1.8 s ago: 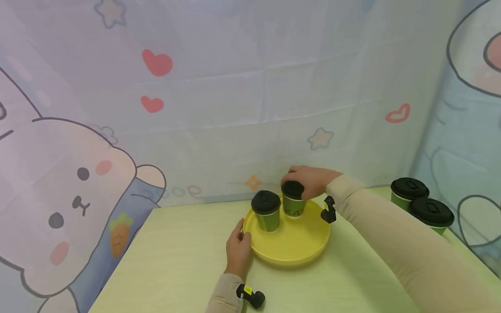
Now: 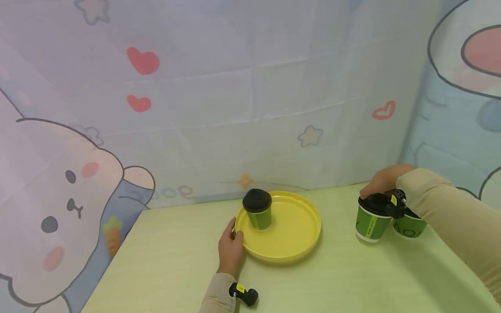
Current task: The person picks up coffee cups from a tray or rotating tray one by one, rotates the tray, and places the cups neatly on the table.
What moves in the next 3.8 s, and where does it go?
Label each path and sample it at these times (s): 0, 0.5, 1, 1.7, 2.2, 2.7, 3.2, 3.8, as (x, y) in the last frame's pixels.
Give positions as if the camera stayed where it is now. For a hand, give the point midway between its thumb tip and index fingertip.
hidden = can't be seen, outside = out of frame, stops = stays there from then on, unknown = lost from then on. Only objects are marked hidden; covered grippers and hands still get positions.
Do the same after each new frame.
left hand: (236, 219) (236, 220) (236, 220) (236, 219) (236, 220) (236, 219) (236, 219) (256, 223)
right hand: (361, 197) (364, 196) (365, 194) (357, 187) (317, 181) (312, 204) (310, 207) (311, 208)

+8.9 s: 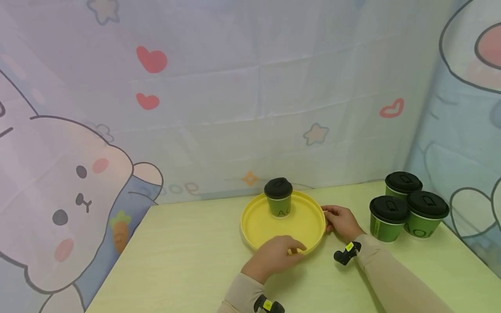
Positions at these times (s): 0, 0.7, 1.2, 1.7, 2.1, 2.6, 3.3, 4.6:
green paper coffee cup with black lid: (279, 197) (279, 197) (279, 197) (279, 197) (279, 197) (279, 197) (274, 206) (347, 183)
left hand: (300, 248) (284, 247) (278, 248) (256, 219) (245, 218) stops

